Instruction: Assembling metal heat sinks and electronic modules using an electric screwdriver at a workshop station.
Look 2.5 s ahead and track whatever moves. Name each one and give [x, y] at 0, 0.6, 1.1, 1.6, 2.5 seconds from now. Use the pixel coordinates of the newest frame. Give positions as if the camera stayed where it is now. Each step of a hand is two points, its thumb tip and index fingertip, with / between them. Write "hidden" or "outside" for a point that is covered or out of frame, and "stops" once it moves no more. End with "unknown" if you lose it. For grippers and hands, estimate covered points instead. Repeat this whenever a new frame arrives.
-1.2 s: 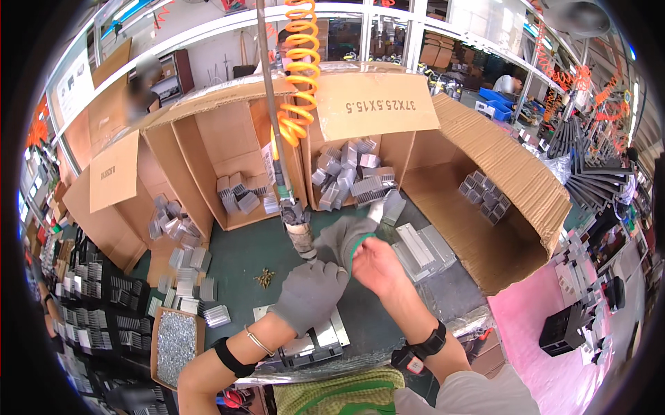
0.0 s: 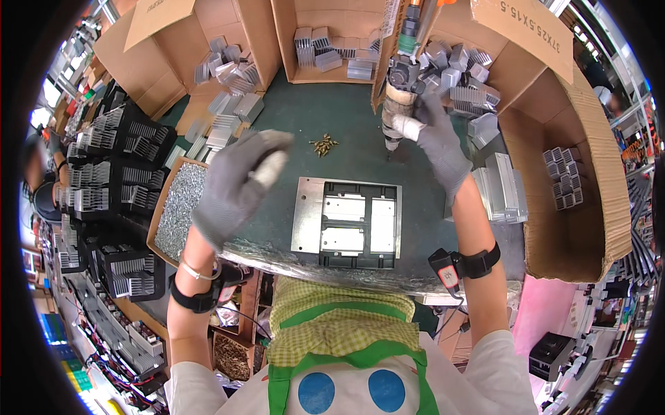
hanging electric screwdriver: [399, 101] [416, 104] [400, 98] [400, 98] [398, 91]
black module frame with heat sinks: [359, 225] [357, 216] [320, 218] [297, 251] [353, 259]
long aluminum heat sink: [517, 194] [517, 194] [498, 177] [514, 151] [360, 211]
left hand: [280, 156]/[284, 139] [390, 266]/[408, 252] [280, 178]/[284, 153] [259, 253]/[258, 213] [312, 201]/[305, 173]
right hand: [394, 113]/[411, 86] [392, 119]/[414, 104] [499, 186]/[514, 176] [516, 166]/[533, 151] [409, 110]/[421, 86]

